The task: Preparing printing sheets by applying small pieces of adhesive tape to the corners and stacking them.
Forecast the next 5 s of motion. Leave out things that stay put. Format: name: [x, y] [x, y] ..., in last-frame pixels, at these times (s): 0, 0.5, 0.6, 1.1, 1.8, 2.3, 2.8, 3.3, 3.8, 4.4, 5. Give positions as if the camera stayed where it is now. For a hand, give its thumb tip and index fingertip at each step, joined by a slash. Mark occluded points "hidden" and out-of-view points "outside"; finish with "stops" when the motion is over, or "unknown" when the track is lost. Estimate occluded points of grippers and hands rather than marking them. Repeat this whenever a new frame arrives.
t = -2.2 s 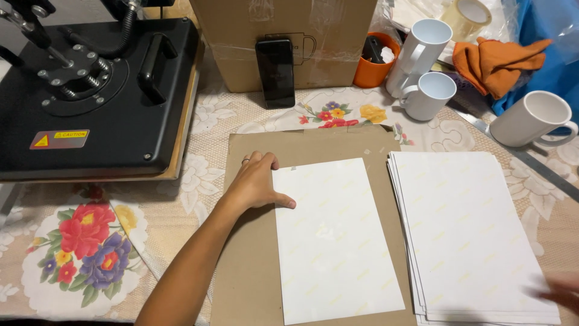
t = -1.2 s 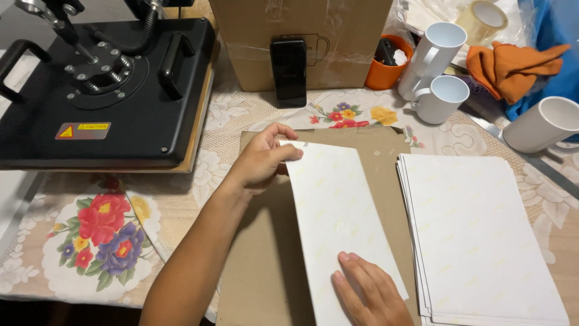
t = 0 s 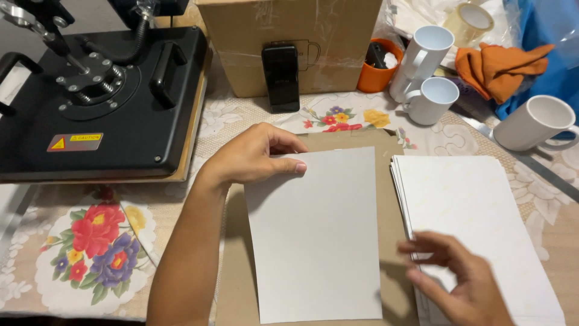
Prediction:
white printing sheet: [315, 234] [309, 223] [306, 223] [304, 221] [304, 224] [305, 222] stops
left hand: [306, 169]/[310, 164] [299, 155]/[299, 156] [296, 154]/[303, 156] [314, 152]/[309, 146] [316, 155]/[321, 131] [319, 153]/[325, 126] [316, 147]/[322, 126] [314, 148]/[324, 125] [313, 149]/[322, 121] stops
right hand: [415, 272]/[413, 240] [353, 151]/[369, 153] [348, 151]/[362, 152] [335, 147]/[354, 146] [330, 154]/[346, 146] [336, 148]/[344, 148] [331, 148]/[345, 142] [332, 151]/[345, 145] [333, 152]/[339, 147] [333, 151]/[342, 143] [335, 149]/[338, 143]

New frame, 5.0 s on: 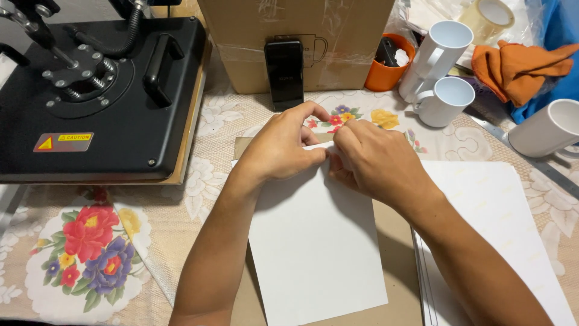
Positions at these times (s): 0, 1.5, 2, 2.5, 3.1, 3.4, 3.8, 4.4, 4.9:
right hand: [343, 154]/[347, 147] [344, 151]/[353, 152] [336, 155]/[345, 156] [339, 156]/[343, 155] [341, 162]/[348, 158] [338, 159]/[346, 158] [338, 160]/[344, 157] [344, 163]/[352, 158] [336, 162]/[344, 159]

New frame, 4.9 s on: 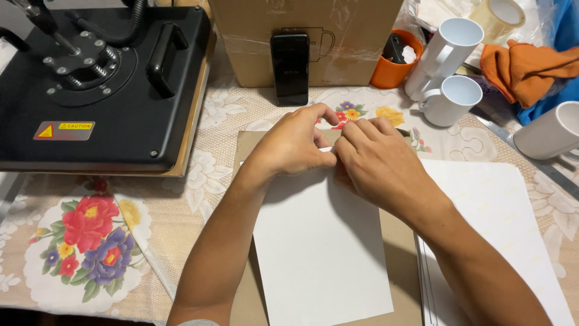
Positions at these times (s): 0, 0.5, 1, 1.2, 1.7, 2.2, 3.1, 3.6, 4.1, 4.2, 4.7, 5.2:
right hand: [341, 158]/[349, 156] [347, 153]/[351, 156] [347, 157]/[352, 155] [348, 153]/[352, 156] [350, 145]/[356, 148] [346, 159]/[354, 151] [348, 161]/[352, 153] [346, 157]/[350, 153] [349, 157]/[352, 153] [350, 158]/[353, 153] [355, 158]/[357, 157] [348, 165]/[357, 159]

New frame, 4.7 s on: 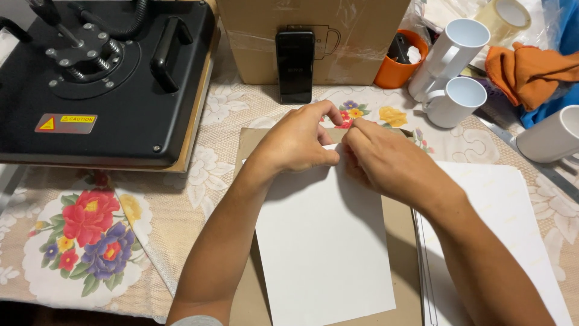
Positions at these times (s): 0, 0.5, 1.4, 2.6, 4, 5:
white printing sheet: [321, 231] [322, 231] [318, 233] [318, 235] [316, 240] [316, 242]

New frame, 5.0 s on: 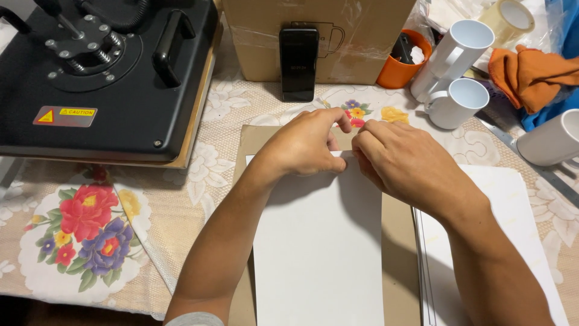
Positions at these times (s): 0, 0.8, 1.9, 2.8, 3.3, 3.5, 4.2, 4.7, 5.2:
white printing sheet: [318, 241] [317, 241] [317, 242] [320, 236] [349, 195] [373, 186] [400, 180] [402, 196] [405, 209]
small piece of adhesive tape: hidden hidden [356, 149] [355, 139] [329, 84] [364, 66] [364, 113] [372, 112] [388, 129]
left hand: [336, 165]/[346, 136] [337, 167]/[347, 138] [340, 167]/[347, 139] [342, 164]/[349, 133] [337, 118]/[328, 54] [354, 108]/[298, 29] [336, 157]/[358, 147] [341, 135]/[343, 143] [369, 150]/[375, 151]
right hand: [361, 150]/[371, 154] [364, 149]/[372, 152] [369, 148]/[376, 147] [404, 114]/[396, 101] [376, 204]/[378, 171] [405, 192]/[417, 180] [339, 205]/[340, 179] [391, 132]/[398, 111] [394, 136]/[390, 135]

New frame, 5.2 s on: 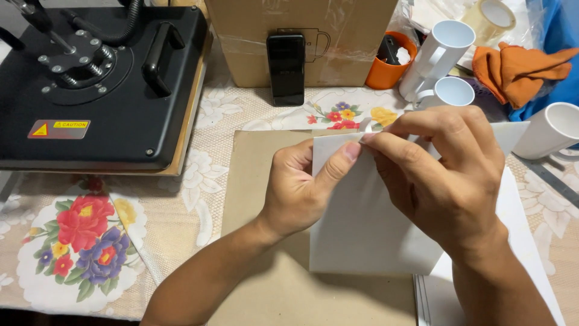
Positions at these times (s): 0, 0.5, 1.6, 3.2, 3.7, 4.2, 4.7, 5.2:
white printing sheet: [389, 206] [387, 209] [385, 206] [351, 170] [345, 159] [348, 165] [316, 199] [308, 209]
left hand: [352, 150]/[359, 151] [357, 153]/[330, 186] [357, 151]/[330, 184] [310, 122]/[300, 158] [288, 103]/[294, 124] [278, 95]/[291, 98] [279, 119]/[276, 114] [313, 148]/[320, 113]
right hand: [374, 136]/[370, 135] [378, 133]/[379, 132] [389, 127]/[384, 123] unknown

